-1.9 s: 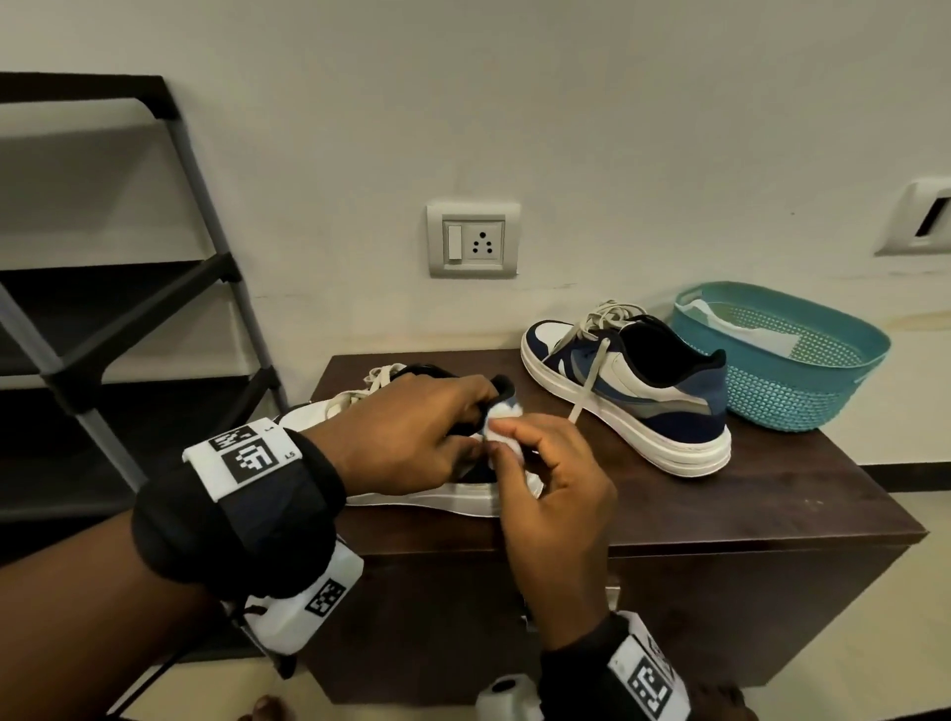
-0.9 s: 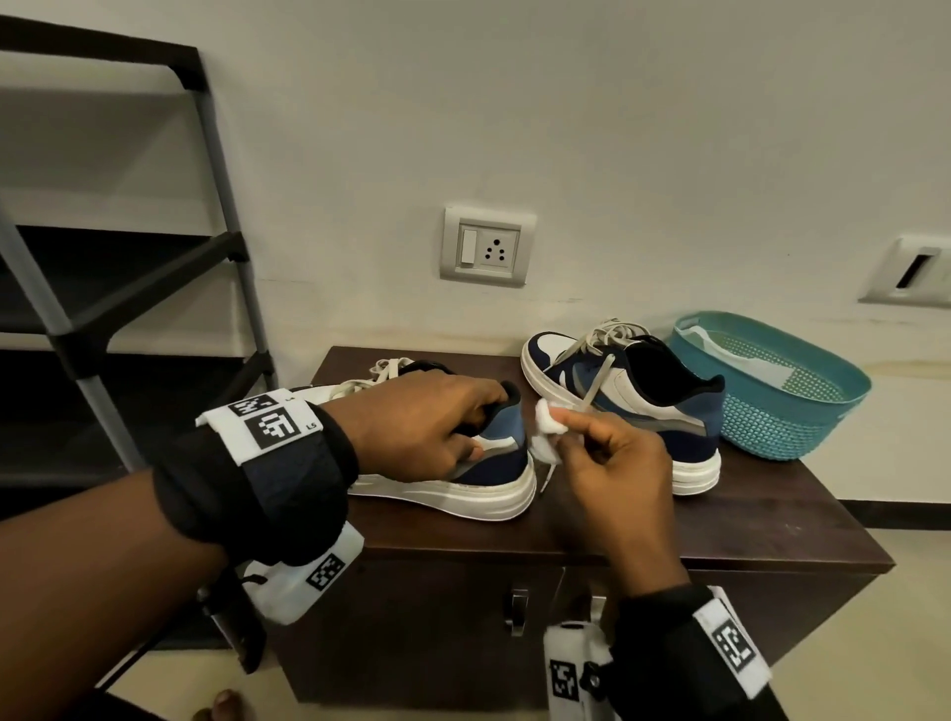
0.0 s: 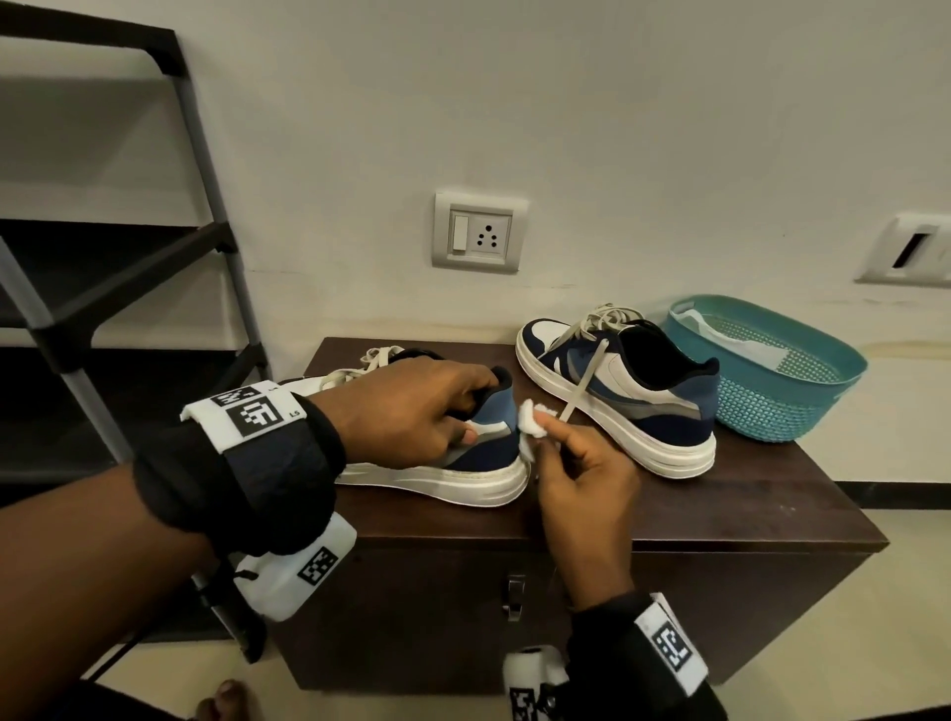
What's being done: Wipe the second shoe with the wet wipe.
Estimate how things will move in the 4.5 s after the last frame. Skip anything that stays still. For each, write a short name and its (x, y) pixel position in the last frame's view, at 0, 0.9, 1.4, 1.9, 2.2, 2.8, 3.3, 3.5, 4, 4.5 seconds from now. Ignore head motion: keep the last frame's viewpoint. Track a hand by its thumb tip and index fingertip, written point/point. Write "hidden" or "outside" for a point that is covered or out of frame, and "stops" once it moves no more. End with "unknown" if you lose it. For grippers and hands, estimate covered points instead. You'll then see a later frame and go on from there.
navy and white sneaker: (409, 436) (408, 434) (410, 431) (410, 432) (412, 427) (408, 431) (408, 430) (410, 429) (444, 437) (436, 431)
crumpled white wet wipe: (530, 425) (506, 441) (520, 432) (499, 447) (463, 457) (454, 461) (511, 454) (440, 482) (556, 438) (481, 440)
left hand: (482, 431)/(499, 398) (495, 427)/(497, 413) (486, 424)/(490, 409) (488, 425)/(488, 411) (485, 422)/(490, 406) (485, 423)/(502, 399) (482, 422)/(500, 398) (482, 421)/(505, 391) (438, 439)/(434, 427) (471, 448)/(475, 431)
right hand: (540, 438)/(535, 407) (504, 460)/(502, 434) (535, 443)/(537, 416) (490, 469)/(484, 449) (469, 483)/(454, 470) (459, 489)/(445, 466) (515, 466)/(505, 461) (458, 499)/(440, 494) (562, 445)/(562, 425) (480, 474)/(469, 449)

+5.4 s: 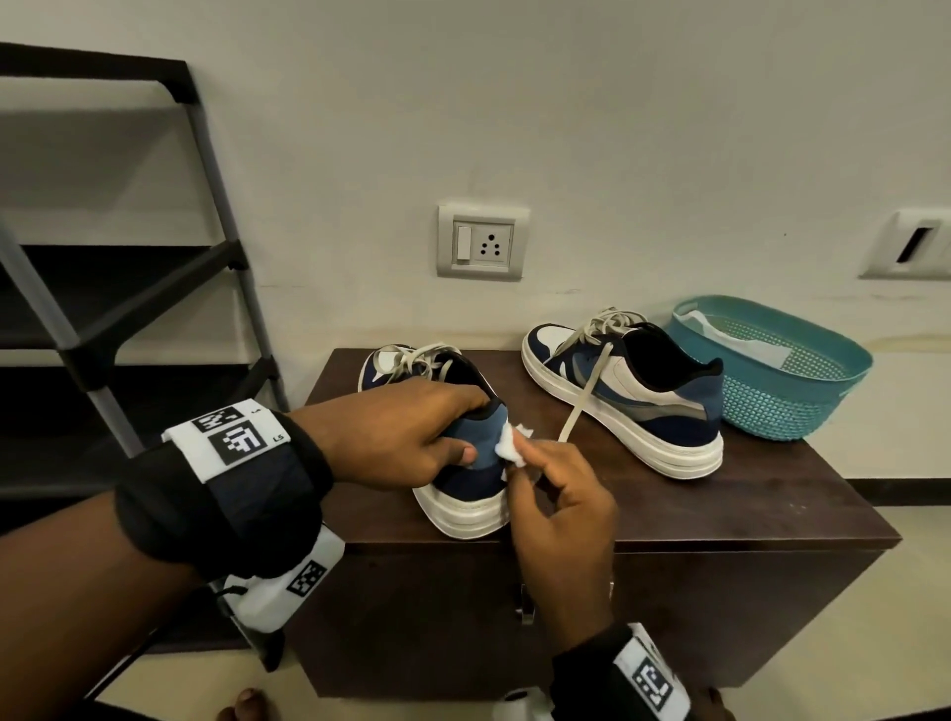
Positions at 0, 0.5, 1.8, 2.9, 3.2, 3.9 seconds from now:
crumpled white wet wipe: (511, 444) (522, 445) (531, 481) (495, 490) (499, 522) (544, 487)
left hand: (481, 449)/(491, 419) (486, 445)/(497, 413) (498, 435)/(499, 408) (500, 438)/(502, 403) stops
right hand: (514, 468)/(507, 432) (536, 469)/(529, 441) (539, 500)/(528, 483) (503, 510)/(491, 512) (494, 518)/(486, 524) (552, 497)/(542, 501)

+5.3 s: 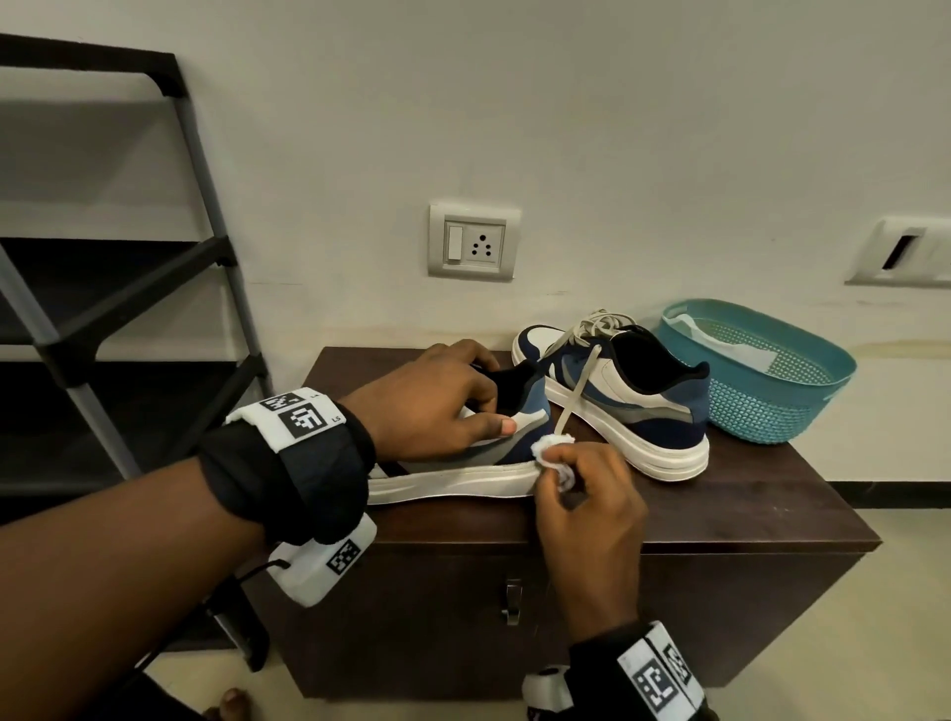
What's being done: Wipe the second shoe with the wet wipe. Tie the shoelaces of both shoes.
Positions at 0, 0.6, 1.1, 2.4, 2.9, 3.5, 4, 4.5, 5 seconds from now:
navy and white sneaker: (443, 442) (451, 435) (454, 427) (454, 429) (405, 412) (418, 376) stops
navy and white sneaker: (615, 395) (615, 395) (615, 395) (615, 395) (615, 397) (674, 417) (631, 429) (531, 429) (542, 431)
crumpled white wet wipe: (553, 458) (547, 483) (699, 255) hidden hidden hidden hidden hidden hidden
left hand: (512, 427)/(474, 434) (502, 410)/(472, 420) (503, 420)/(481, 415) (455, 446)/(480, 417) (377, 368)/(407, 357) (509, 349)/(522, 317) (561, 309)/(565, 281) (519, 367)/(532, 352) (556, 358)/(538, 368)
right hand: (548, 471)/(545, 455) (542, 491)/(532, 481) (709, 276)/(697, 267) (611, 302)/(601, 302) (644, 351)/(655, 319) (768, 363)/(750, 372) (651, 274)/(609, 295) (520, 278)/(497, 293) (616, 354)/(611, 361)

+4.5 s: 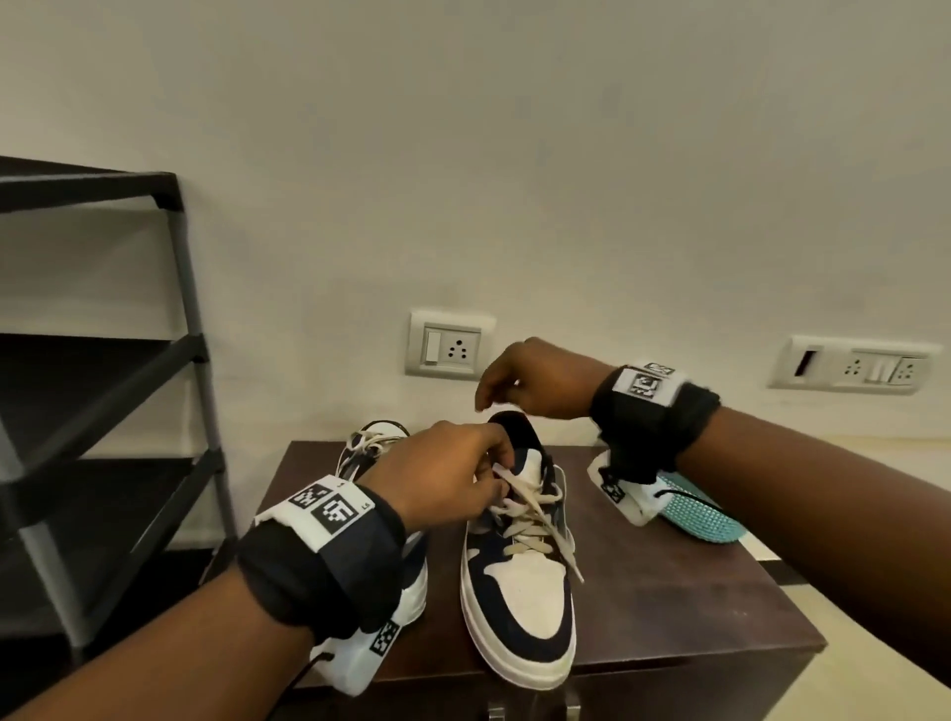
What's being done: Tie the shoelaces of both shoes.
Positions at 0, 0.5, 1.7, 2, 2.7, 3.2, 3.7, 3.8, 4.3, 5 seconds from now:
navy and white sneaker: (517, 550) (528, 550) (570, 555) (564, 559) (573, 543) (561, 545) (570, 541) (562, 549) stops
left hand: (504, 486)/(515, 470) (537, 475)/(521, 485) (507, 444)/(513, 440) (537, 465)/(541, 469) (514, 477)/(536, 467) (542, 450)/(536, 456) (534, 436)/(531, 450) (536, 447)/(530, 459) (565, 463)/(541, 456) (546, 463)/(543, 457)
right hand: (501, 394)/(479, 406) (588, 466)/(584, 471) (616, 448)/(607, 450) (553, 456)/(531, 460) (550, 458)/(548, 456) (565, 430)/(554, 446) (575, 433)/(566, 437) (588, 450)/(591, 451) (575, 470)/(576, 468) (569, 503)/(570, 496)

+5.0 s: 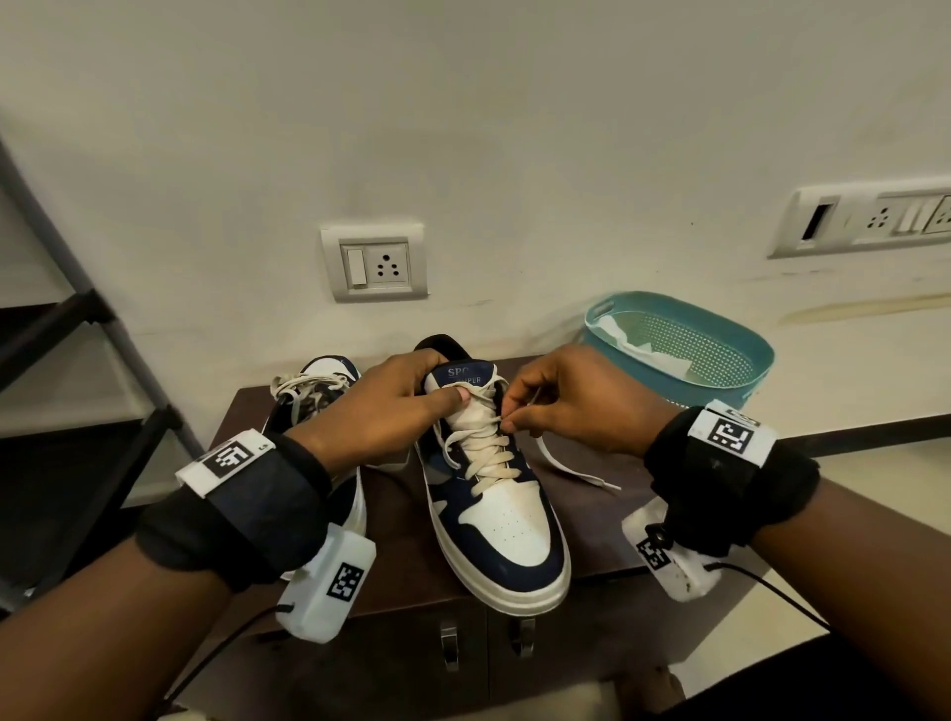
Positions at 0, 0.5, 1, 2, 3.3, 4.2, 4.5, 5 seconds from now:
left hand: (469, 390)/(471, 382) (465, 392)/(463, 383) (469, 390)/(462, 387) (479, 395)/(471, 383) (477, 397)/(473, 389) (490, 378)/(475, 393) (474, 376)/(468, 400) (464, 377)/(461, 401)
right hand: (501, 429)/(502, 422) (502, 402)/(501, 406) (499, 431)/(506, 412) (521, 422)/(526, 409) (506, 433)/(504, 427) (521, 385)/(522, 390) (517, 399)/(524, 402) (521, 411)/(522, 404)

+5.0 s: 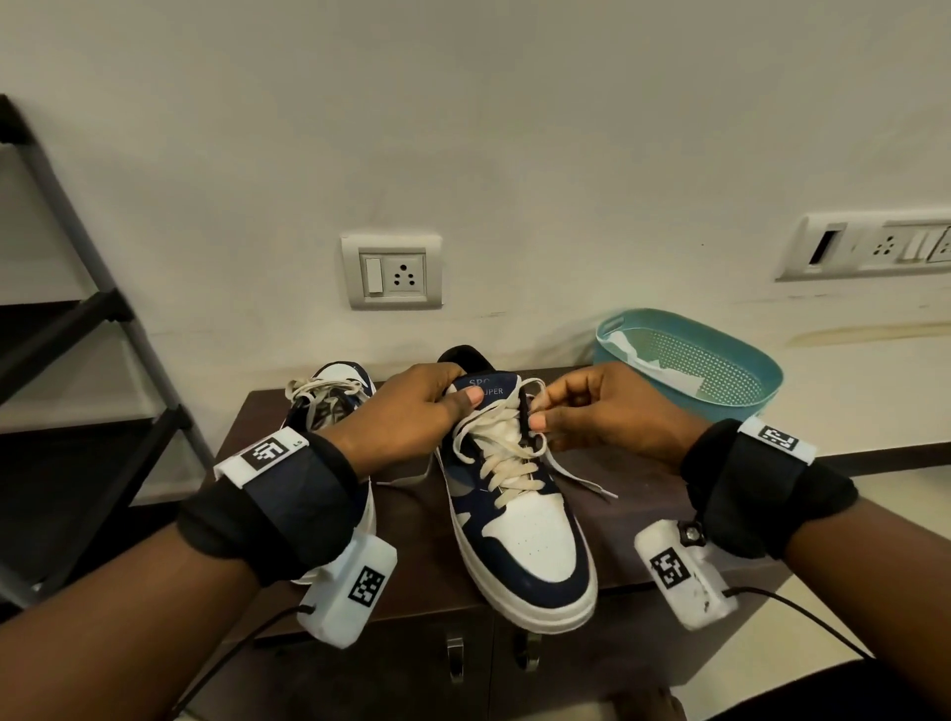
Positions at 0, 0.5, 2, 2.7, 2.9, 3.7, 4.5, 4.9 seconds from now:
navy and white sneaker: (513, 491) (510, 491) (512, 487) (510, 486) (507, 487) (514, 495) (508, 508) (506, 511)
left hand: (480, 386)/(476, 410) (478, 387)/(475, 410) (459, 379)/(461, 418) (471, 400)/(471, 411) (468, 399)/(469, 413) (477, 408)/(476, 413) (474, 406)/(486, 406) (481, 401)/(491, 407)
right hand: (534, 422)/(534, 415) (546, 402)/(541, 405) (467, 434)/(462, 421) (473, 440)/(499, 447) (445, 471)/(480, 433) (533, 375)/(529, 363) (542, 400)/(545, 404) (563, 400)/(562, 411)

